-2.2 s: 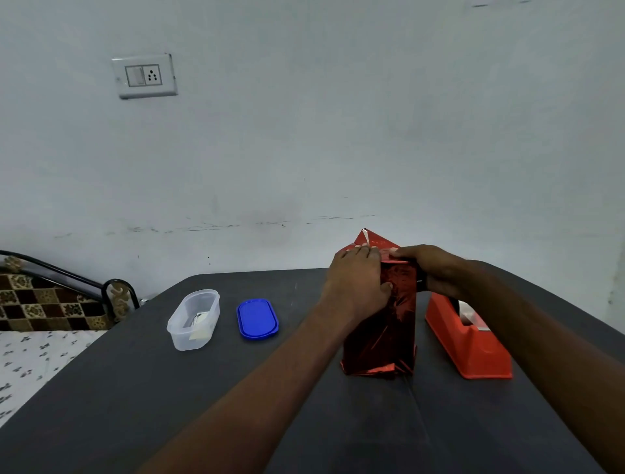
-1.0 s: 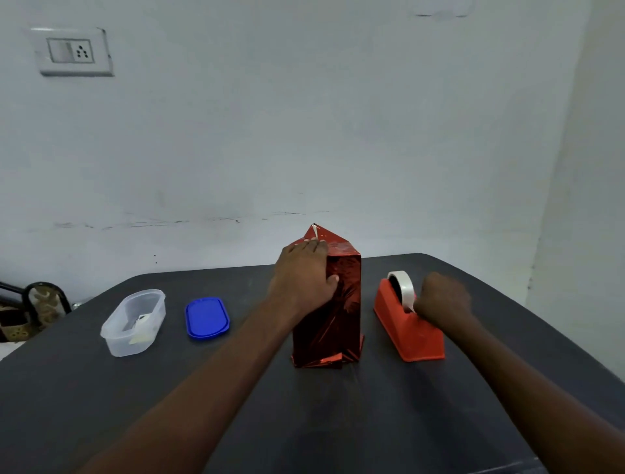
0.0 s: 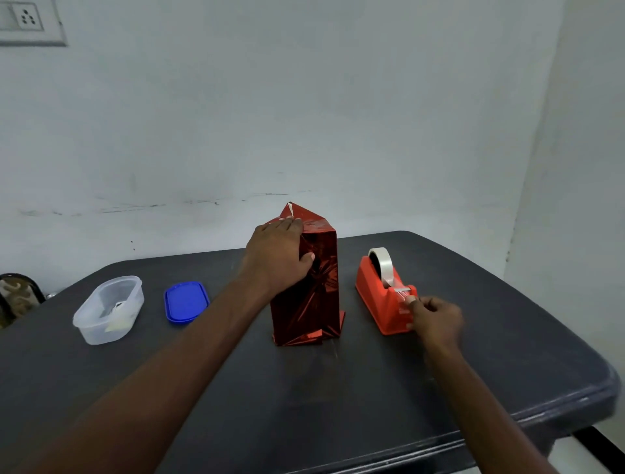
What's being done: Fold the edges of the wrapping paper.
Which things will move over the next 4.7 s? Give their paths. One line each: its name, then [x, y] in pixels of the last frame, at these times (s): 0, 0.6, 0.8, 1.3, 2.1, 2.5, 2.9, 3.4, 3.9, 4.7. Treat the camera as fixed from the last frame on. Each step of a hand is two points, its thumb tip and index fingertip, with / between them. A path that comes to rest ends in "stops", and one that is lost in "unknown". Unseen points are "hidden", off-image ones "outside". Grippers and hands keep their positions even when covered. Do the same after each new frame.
box wrapped in shiny red paper: [307, 283] [306, 284] [308, 284] [312, 288] [301, 281] [303, 280] [303, 280] [302, 281] [285, 284] [297, 290]
strip of clear tape: [402, 295] [404, 302] [404, 300] [326, 207] [307, 213] [305, 210] [299, 221] [294, 225] hidden hidden
left hand: [313, 249]/[298, 214] [313, 249]/[299, 213] [315, 249]/[301, 213] [319, 255]/[305, 218] [302, 208]/[294, 188] [296, 201]/[289, 182] [289, 219]/[274, 200] [284, 230]/[262, 203] [262, 228]/[257, 230] [259, 239]/[275, 195]
right hand: [410, 298]/[406, 307] [407, 306]/[403, 310] [405, 301]/[400, 306] [330, 202]/[326, 210] [310, 210]/[311, 216] [314, 208]/[313, 210] [313, 212]/[310, 212] [308, 217]/[301, 218] [266, 241]/[274, 232] [307, 253]/[301, 234]

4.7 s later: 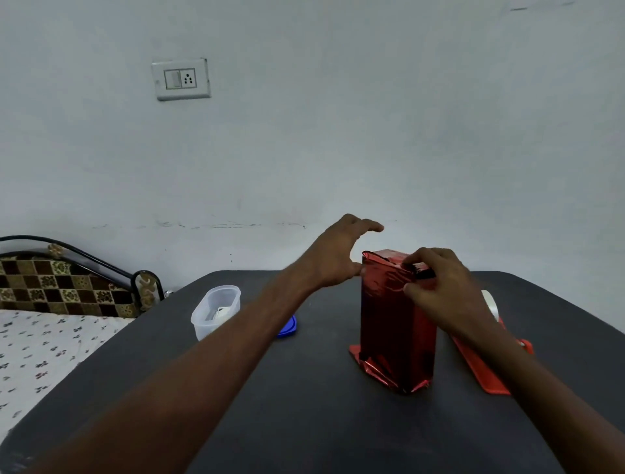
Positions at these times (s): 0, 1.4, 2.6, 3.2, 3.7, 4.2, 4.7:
left hand: [362, 268]/[380, 228] [403, 256]/[399, 256] [406, 283]/[396, 248] [409, 277]/[393, 242] [413, 281]/[398, 246] stops
right hand: [410, 288]/[404, 269] [423, 263]/[415, 262] [431, 261]/[409, 254] [501, 323]/[508, 317] [508, 338]/[522, 340] [524, 330]/[520, 345] [523, 360]/[520, 363]

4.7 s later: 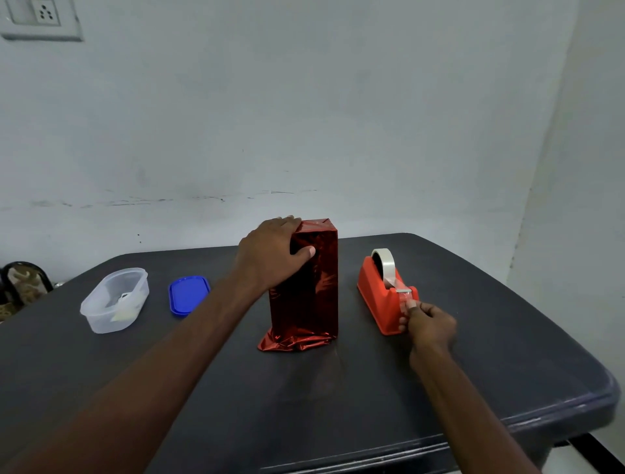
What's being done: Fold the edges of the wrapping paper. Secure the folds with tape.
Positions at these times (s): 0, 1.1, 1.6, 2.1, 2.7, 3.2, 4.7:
box wrapped in shiny red paper: [305, 287] [308, 290] [305, 288] [305, 289] [304, 289] [307, 290] [257, 278]
strip of clear tape: [405, 300] [318, 209] [310, 221] [304, 227] hidden hidden hidden
left hand: [312, 245]/[299, 213] [314, 248]/[301, 212] [306, 245]/[288, 212] [305, 247]/[288, 215] [302, 233]/[291, 235] [307, 219]/[282, 227] [291, 271]/[266, 254]
right hand: [408, 304]/[407, 306] [314, 198]/[315, 204] [306, 211]/[314, 218] [299, 222]/[308, 223] [306, 223]/[311, 231] [311, 218]/[313, 230] [300, 267]/[291, 222]

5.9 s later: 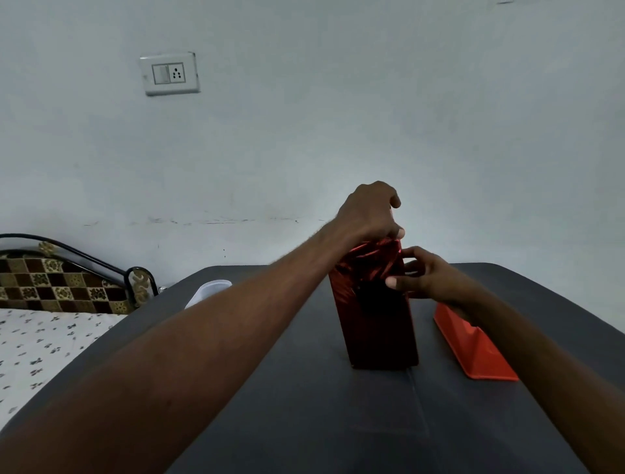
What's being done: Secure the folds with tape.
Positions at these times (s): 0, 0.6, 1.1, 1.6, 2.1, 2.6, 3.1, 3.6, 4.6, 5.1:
left hand: [399, 235]/[395, 203] [383, 224]/[391, 219] [353, 207]/[359, 209] [345, 227]/[346, 228] [390, 220]/[368, 226] [389, 241]/[379, 227] [398, 246]/[381, 240] [400, 239]/[378, 235] [317, 243]/[317, 245] [359, 249]/[357, 248]
right hand: [385, 287]/[390, 261] [400, 295]/[401, 271] [400, 295]/[404, 271] [399, 298]/[402, 269] [399, 298]/[401, 269] [394, 287]/[398, 259] [403, 289]/[404, 263] [404, 282]/[403, 259] [412, 282]/[409, 260] [404, 280]/[406, 257]

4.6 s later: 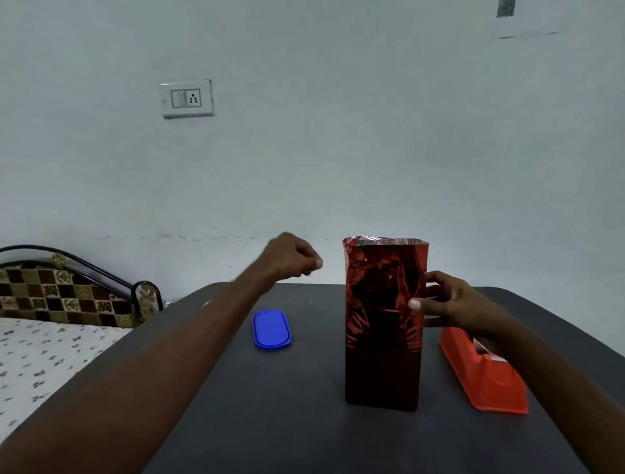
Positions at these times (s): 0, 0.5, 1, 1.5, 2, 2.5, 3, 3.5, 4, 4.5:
left hand: [317, 265]/[318, 267] [359, 272]/[357, 271] [370, 281]/[369, 273] [372, 283]/[369, 276] [372, 284]/[365, 276] [377, 281]/[378, 269] [379, 286]/[379, 272] [379, 294]/[380, 276] [379, 285]/[377, 275] [380, 289]/[380, 276]
right hand: [411, 306]/[409, 283] [403, 304]/[406, 281] [405, 304]/[406, 279] [388, 286]/[379, 268] [397, 309]/[398, 304] [392, 318]/[394, 314] [404, 259]/[423, 247] [383, 277]/[397, 280] [388, 278]/[397, 279] [401, 260]/[401, 273]

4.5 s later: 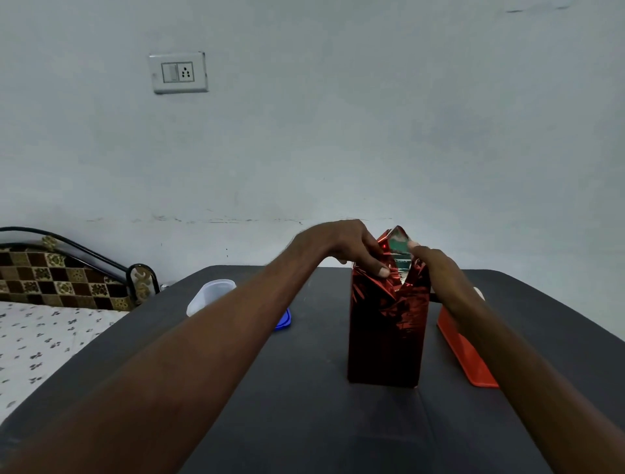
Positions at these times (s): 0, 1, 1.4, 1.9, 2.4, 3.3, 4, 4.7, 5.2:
strip of clear tape: hidden hidden hidden hidden [502, 347] [497, 347] [401, 248] hidden hidden
right hand: [409, 241]/[407, 255] [468, 302]/[472, 314] [488, 321]/[498, 314] [496, 329]/[506, 332] [513, 347]/[505, 358] [499, 352]/[496, 355] [388, 233]/[390, 239] [392, 255]/[401, 244] [378, 244]/[407, 251]

